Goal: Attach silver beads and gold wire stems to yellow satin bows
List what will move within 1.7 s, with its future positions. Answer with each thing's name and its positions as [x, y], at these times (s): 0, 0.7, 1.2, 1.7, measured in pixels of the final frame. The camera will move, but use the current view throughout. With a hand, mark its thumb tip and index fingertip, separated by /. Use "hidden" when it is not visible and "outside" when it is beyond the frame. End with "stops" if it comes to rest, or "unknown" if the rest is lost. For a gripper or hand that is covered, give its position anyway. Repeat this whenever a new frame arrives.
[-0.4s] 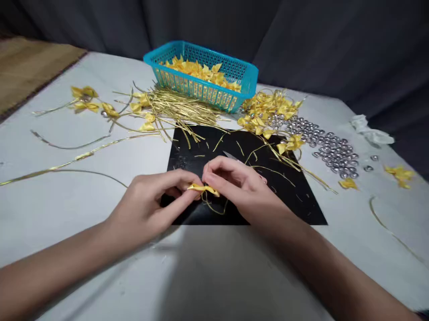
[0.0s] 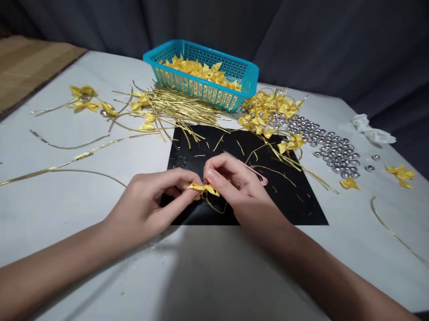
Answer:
yellow satin bow: [204, 189] [211, 204] [210, 202] [207, 201]
thin gold wire: [217, 209] [230, 180] [248, 168] [262, 168]
left hand: [196, 190]/[200, 191] [201, 204]/[207, 206] [200, 203]/[206, 205] [197, 201]/[203, 203]
right hand: [204, 169]/[208, 179] [249, 134]/[254, 145] [299, 114]/[310, 116] [344, 101]/[358, 103]

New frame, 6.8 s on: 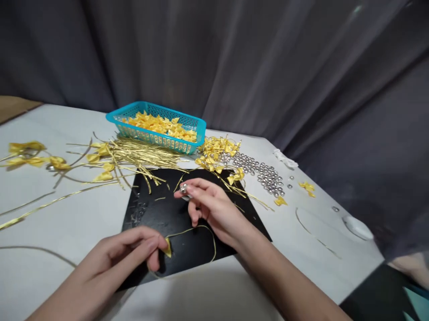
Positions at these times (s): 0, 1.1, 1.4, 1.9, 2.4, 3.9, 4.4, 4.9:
silver bead: [184, 188] [162, 218] [161, 221] [162, 227] [163, 232] [158, 237] stops
thin gold wire: [209, 232] [188, 265] [188, 266] [182, 266] [187, 266] [176, 268] [178, 262] [179, 260]
left hand: [163, 238]/[161, 266] [158, 230]/[161, 249] [158, 231]/[158, 256] [159, 232]/[152, 263] [160, 234]/[157, 263] [160, 234]/[158, 261] [161, 238]/[159, 262] [159, 240]/[156, 264]
right hand: [188, 183]/[186, 185] [164, 219]/[162, 217] [162, 225]/[162, 217] [162, 233]/[159, 221] [160, 241]/[157, 227] [153, 236]/[156, 224] [159, 224]/[159, 230] [162, 218]/[164, 223]

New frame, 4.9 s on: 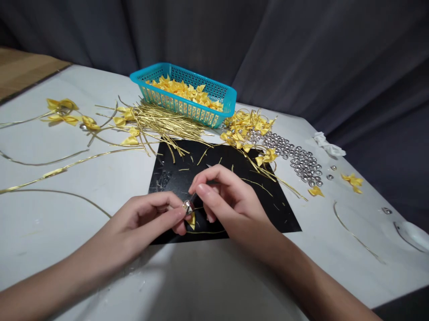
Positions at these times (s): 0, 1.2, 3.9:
yellow satin bow: [192, 220] [186, 232] hidden
silver bead: [188, 207] [189, 210] [178, 207]
thin gold wire: [209, 232] [249, 181] [332, 178]
left hand: [187, 208]/[184, 231] [190, 208]/[187, 232] [182, 213]/[174, 218]
right hand: [193, 187]/[193, 193] [326, 117]/[320, 130] unknown

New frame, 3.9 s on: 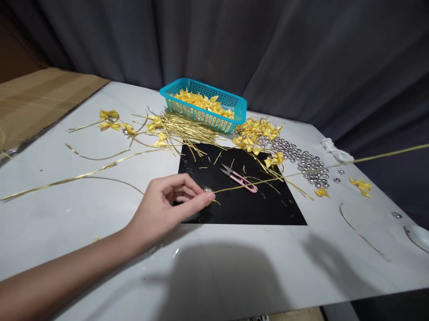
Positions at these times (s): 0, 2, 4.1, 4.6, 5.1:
yellow satin bow: hidden [219, 232] [217, 214] [214, 201] [203, 176]
silver bead: [208, 192] [219, 244] [221, 227] [213, 209] [207, 190]
thin gold wire: [322, 169] [304, 199] [319, 226] [333, 84] [342, 146]
left hand: [213, 195]/[205, 200] [219, 255]/[213, 234] [218, 223]/[217, 205] [213, 213]/[211, 200] [204, 183]/[194, 178]

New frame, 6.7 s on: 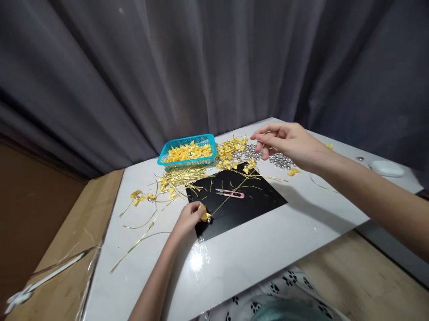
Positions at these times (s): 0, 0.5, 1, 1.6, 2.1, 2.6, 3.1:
yellow satin bow: [204, 214] [198, 206] [201, 206] [208, 202] [208, 205] [221, 212] [223, 214]
silver bead: [209, 219] hidden hidden [216, 209] [213, 209] [222, 214] [223, 217]
thin gold wire: [236, 188] [236, 187] [239, 193] [253, 200] [253, 192] [257, 174] [257, 170]
left hand: [206, 211]/[204, 214] [201, 202]/[201, 206] [203, 205]/[200, 211] [208, 207]/[203, 200] [209, 207]/[207, 206] [223, 216]/[218, 211] [225, 214]/[221, 213]
right hand: [251, 136]/[251, 141] [262, 135]/[260, 139] [262, 150]/[262, 154] [267, 167]/[263, 172] [274, 154]/[270, 159] [259, 110]/[252, 113] [252, 104]/[245, 106]

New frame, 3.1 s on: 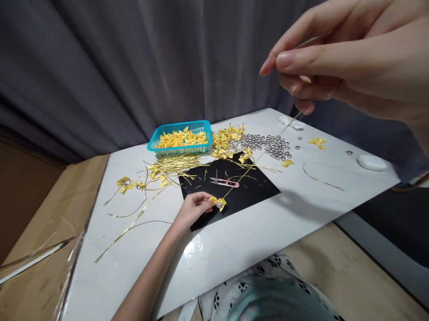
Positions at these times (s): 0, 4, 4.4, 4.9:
yellow satin bow: [218, 202] [209, 196] [206, 190] [205, 185]
silver bead: [219, 205] [214, 207] [212, 199] [211, 190]
thin gold wire: [261, 155] [258, 192] [225, 193] [237, 175]
left hand: [221, 202]/[215, 202] [210, 193]/[207, 189] [206, 189]/[203, 189] [206, 186]/[204, 185]
right hand: [275, 64]/[261, 71] [280, 139]/[263, 146] [220, 172]/[216, 174] [213, 180]/[208, 178]

